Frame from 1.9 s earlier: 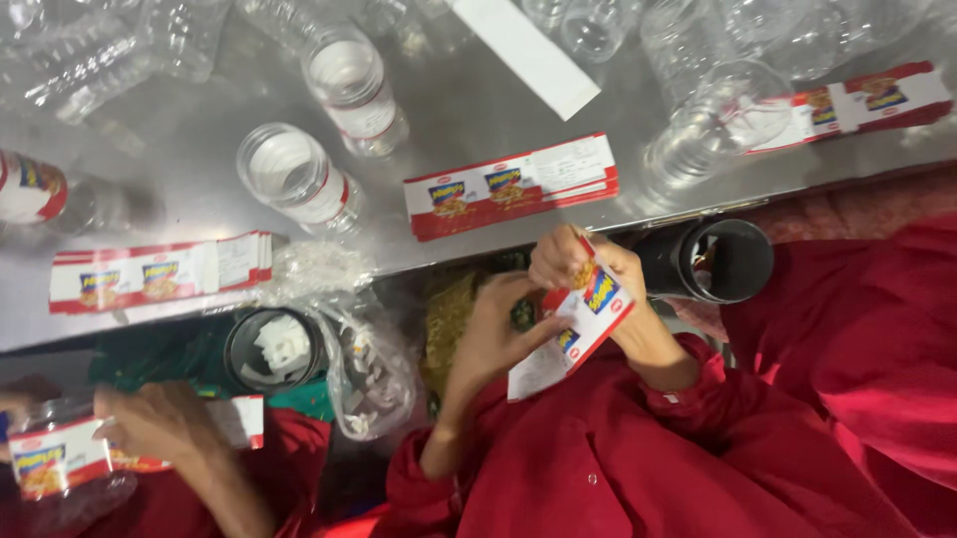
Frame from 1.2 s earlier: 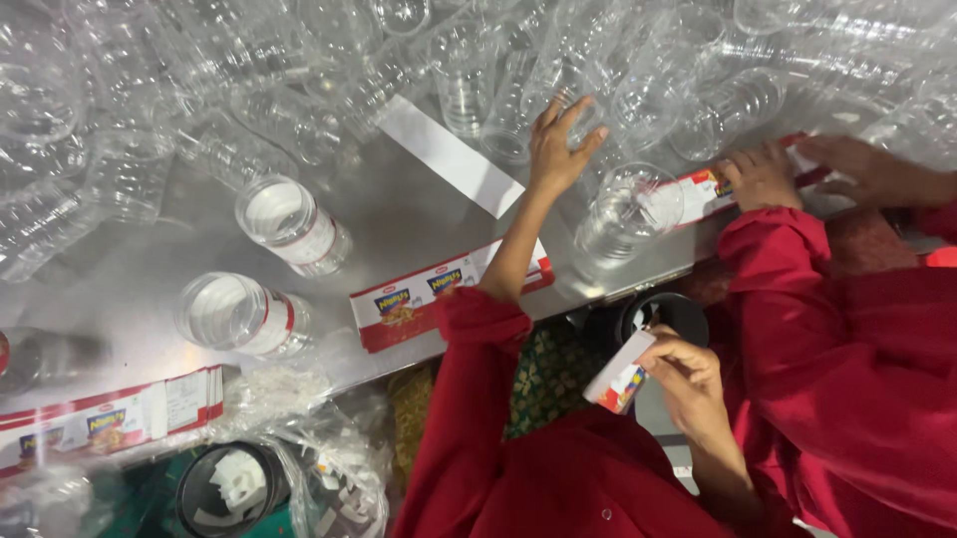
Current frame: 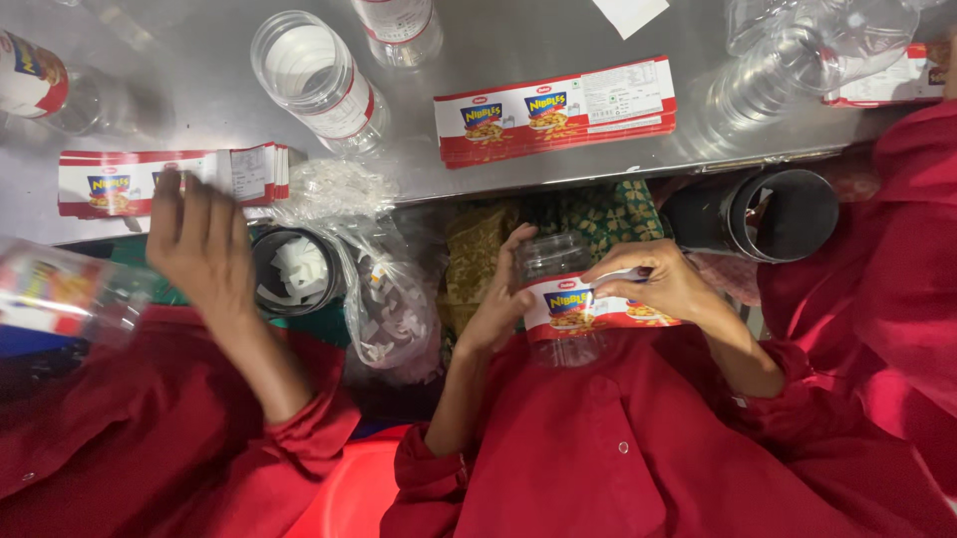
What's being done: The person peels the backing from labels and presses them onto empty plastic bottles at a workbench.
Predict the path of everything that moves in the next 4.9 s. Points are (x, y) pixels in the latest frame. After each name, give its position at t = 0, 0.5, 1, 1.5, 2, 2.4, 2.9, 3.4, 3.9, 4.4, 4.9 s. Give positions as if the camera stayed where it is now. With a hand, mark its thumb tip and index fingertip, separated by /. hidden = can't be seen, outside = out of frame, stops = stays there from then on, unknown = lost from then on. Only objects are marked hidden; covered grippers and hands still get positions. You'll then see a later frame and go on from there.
red and white Nibbles label: (591, 303) (591, 301) (595, 287) (570, 190) (512, 256) (338, 468) hidden hidden hidden hidden hidden
clear plastic jar: (559, 299) (569, 304) (606, 297) (566, 189) (487, 260) (330, 470) hidden hidden hidden hidden hidden
red and white Nibbles label: (631, 13) (631, 13) (631, 13) (631, 13) (631, 13) (631, 13) outside (621, 255) (560, 297) (555, 300) (549, 308)
left hand: (529, 296)/(529, 230) (563, 324)/(545, 240) (545, 302)/(534, 288) (526, 227)/(534, 229) (488, 287)/(485, 286) (349, 462)/(350, 461) (479, 314)/(451, 279) (587, 224)/(578, 200) (574, 260)/(567, 244) (537, 286)/(531, 277) (450, 286)/(446, 280)
right hand: (601, 292)/(592, 277) (598, 288)/(596, 273) (629, 241)/(617, 229) (604, 248)/(608, 228) (597, 125)/(608, 112) (638, 24)/outside (673, 53)/(685, 13) (636, 237)/(637, 220) (600, 251)/(581, 238) (558, 275)/(549, 272) (590, 271)/(584, 268)

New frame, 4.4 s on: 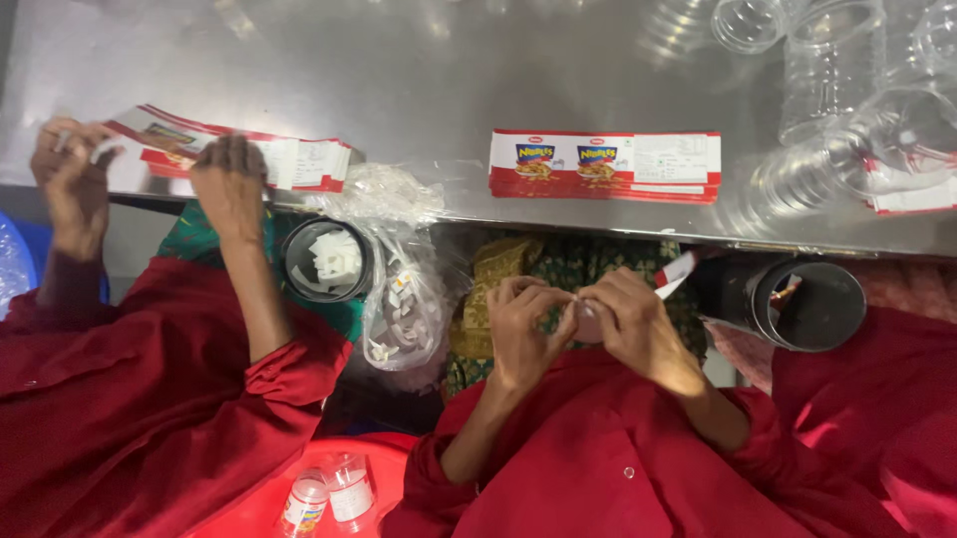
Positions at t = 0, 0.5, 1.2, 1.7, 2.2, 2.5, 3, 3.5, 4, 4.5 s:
red and white Nibbles label: (613, 306) (604, 312) (691, 280) (620, 299) (625, 284) (603, 310) (584, 277) (585, 312) (669, 306) (746, 250)
left hand: (573, 307)/(568, 298) (482, 296)/(478, 290) (559, 296)/(541, 257) (592, 270)/(578, 242) (608, 303)/(606, 283) (587, 303)/(585, 295) (577, 297)/(570, 287) (540, 299)/(542, 295) (555, 293)/(539, 259) (632, 169)/(642, 158)
right hand: (594, 300)/(586, 296) (625, 302)/(620, 298) (762, 278)/(815, 210) (646, 293)/(659, 252) (633, 305)/(622, 289) (612, 305)/(599, 293) (582, 301)/(588, 290) (595, 302)/(589, 298) (709, 228)/(685, 257) (765, 251)/(808, 235)

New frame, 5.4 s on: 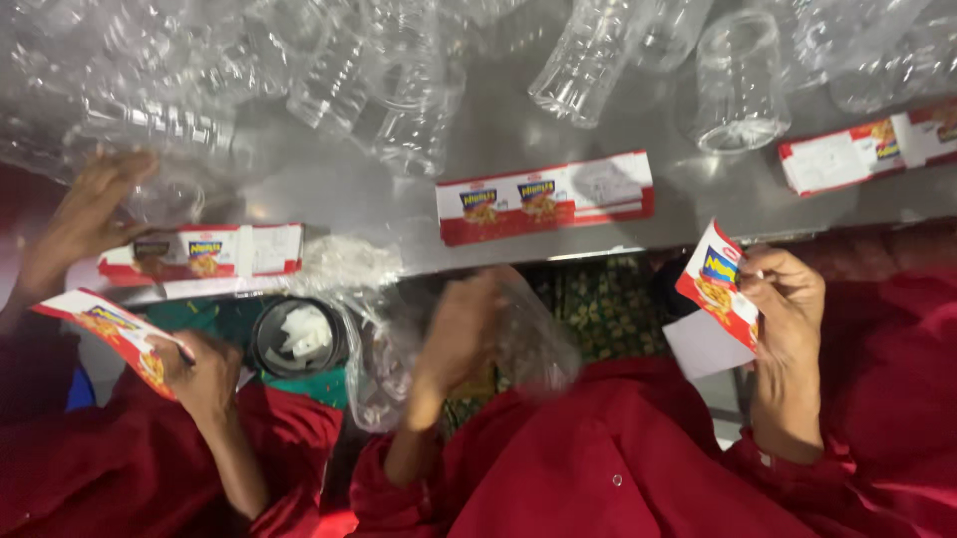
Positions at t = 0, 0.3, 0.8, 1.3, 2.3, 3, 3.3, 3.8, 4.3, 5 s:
red and white Nibbles label: (715, 291) (689, 320) (661, 327) (587, 359) (586, 357) (568, 261) (549, 268) (451, 369) hidden hidden
clear plastic jar: (526, 332) (553, 354) (545, 353) (548, 352) (558, 361) (567, 242) (545, 258) (443, 369) hidden hidden
left hand: (495, 308)/(503, 268) (544, 305)/(542, 292) (559, 345)/(526, 290) (510, 334)/(515, 289) (542, 357)/(522, 298) (522, 301)/(538, 299) (515, 300)/(524, 303) (436, 398)/(439, 392) (99, 346)/(120, 335) (606, 236)/(599, 159)
right hand: (745, 280)/(747, 272) (697, 312)/(701, 292) (668, 324)/(665, 302) (591, 358)/(578, 339) (593, 335)/(601, 318) (615, 308)/(612, 286) (590, 312)/(591, 292) (538, 242)/(546, 224) (422, 234)/(406, 205) (652, 180)/(653, 159)

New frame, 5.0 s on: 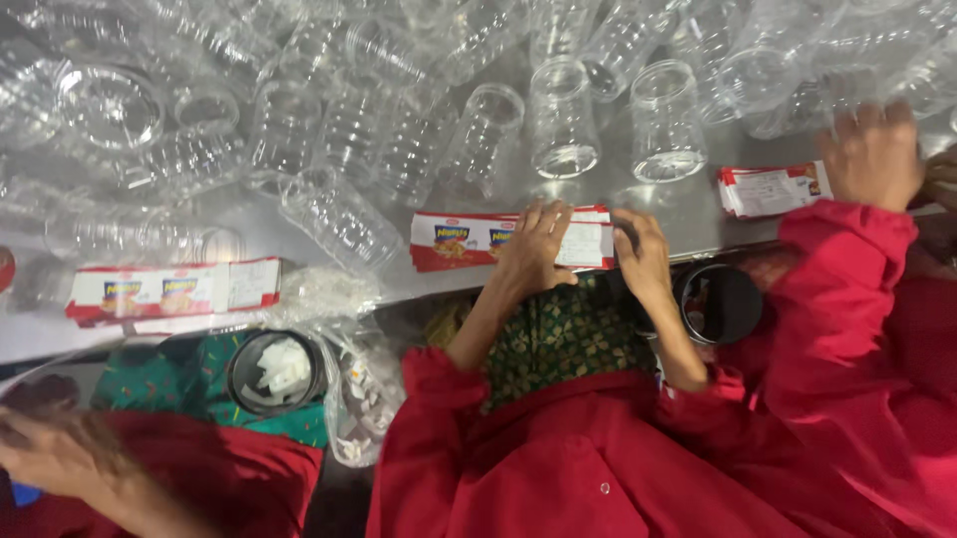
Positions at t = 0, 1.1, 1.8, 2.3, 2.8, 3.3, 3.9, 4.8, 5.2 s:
red and white Nibbles label: (511, 236) (517, 229) (416, 267) (502, 331) (513, 339) (506, 364) (500, 342) (520, 327) (524, 354)
left hand: (575, 279)/(569, 209) (588, 252)/(586, 225) (405, 289)/(399, 288) (473, 334)/(464, 326) (504, 349)/(498, 335) (485, 360)/(488, 358) (500, 351)/(469, 305) (503, 314)/(490, 293) (508, 338)/(506, 322)
right hand: (617, 229)/(617, 209) (632, 220)/(630, 207) (548, 242)/(543, 218) (533, 323)/(532, 324) (524, 346)/(512, 335) (514, 361)/(505, 353) (518, 334)/(515, 314) (548, 321)/(550, 307) (529, 330)/(522, 321)

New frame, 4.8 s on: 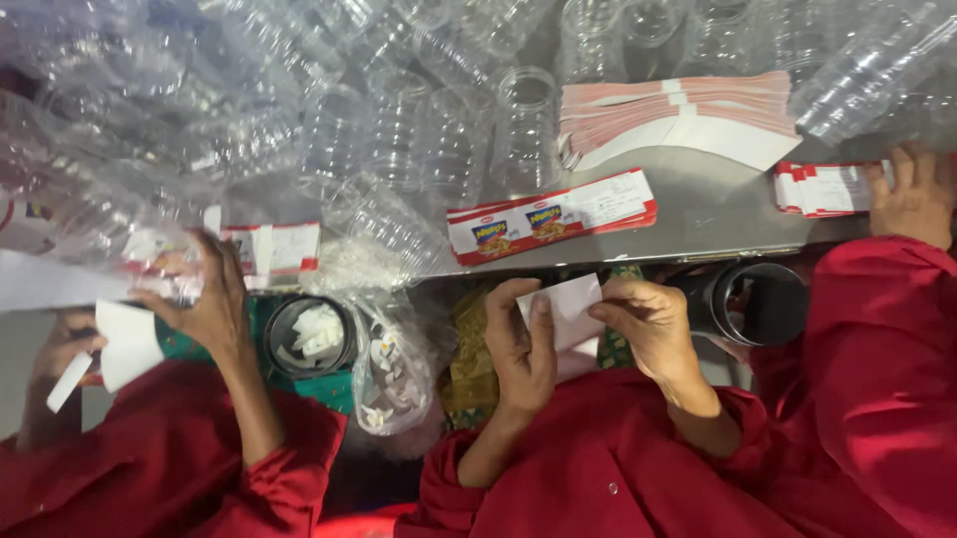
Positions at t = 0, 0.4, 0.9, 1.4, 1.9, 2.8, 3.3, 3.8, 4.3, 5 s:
red and white Nibbles label: (564, 317) (569, 345) (569, 329) (550, 333) (551, 350) (543, 353) (616, 335) (637, 342) (630, 345) (615, 350)
thick bundle of labels: (676, 111) (676, 111) (676, 111) (676, 111) (676, 111) (676, 111) (676, 111) (676, 111) (674, 102) (488, 57)
left hand: (546, 304)/(533, 280) (551, 327)/(549, 311) (544, 326)/(540, 312) (537, 332)/(528, 319) (532, 336)/(526, 336) (453, 343)/(455, 340) (561, 237)/(561, 218) (674, 131)/(675, 105) (692, 154)/(685, 137) (405, 62)/(383, 27)
right hand: (594, 312)/(597, 298) (573, 320)/(566, 311) (566, 315)/(558, 312) (552, 322)/(548, 319) (548, 330)/(541, 331) (552, 343)/(547, 343) (634, 328)/(636, 329) (660, 338)/(660, 342) (654, 337)/(652, 342) (637, 342)/(631, 339)

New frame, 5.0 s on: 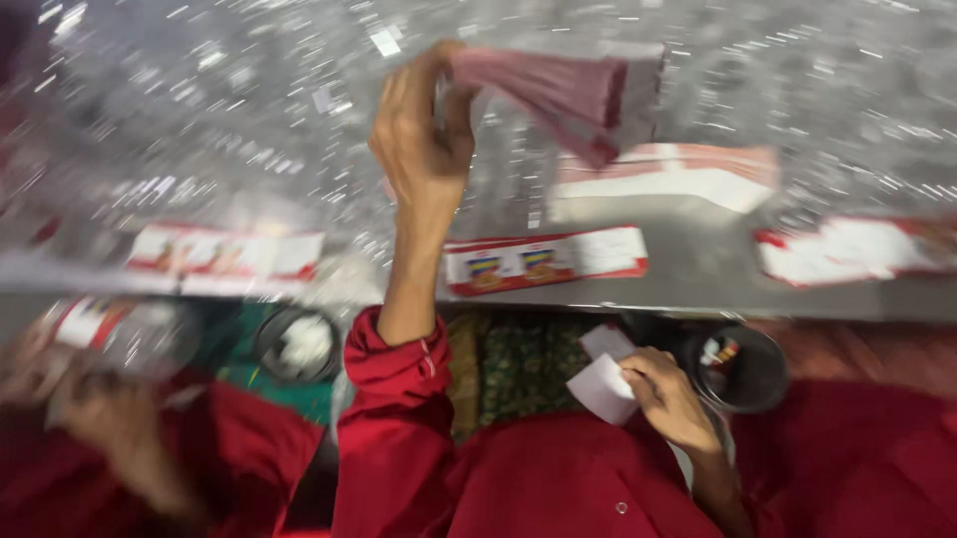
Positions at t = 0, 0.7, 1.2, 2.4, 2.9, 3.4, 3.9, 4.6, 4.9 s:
red and white Nibbles label: (606, 381) (581, 384) (581, 374) (602, 297) (696, 321) (695, 340) (588, 413) (581, 405) (583, 385)
clear plastic jar: (397, 239) (397, 239) (397, 239) (397, 239) (394, 224) (525, 358) (557, 400) (557, 404) (589, 391)
thick bundle of labels: (546, 90) (119, 117) (192, 118) (117, 128) hidden hidden hidden hidden hidden
left hand: (460, 82)/(448, 49) (135, 133)/(107, 134) (229, 132)/(208, 127) (565, 325)/(562, 317) (425, 285)/(444, 265) (501, 320)/(495, 300) (523, 369)/(537, 335) (545, 409)/(543, 344) (546, 390)/(539, 352)
right hand: (627, 376)/(622, 372) (592, 372)/(588, 368) (595, 363)/(590, 358) (623, 298)/(613, 262) (723, 322)/(731, 317) (713, 336)/(719, 324) (594, 414)/(588, 389) (589, 393)/(595, 376) (610, 355)/(608, 342)

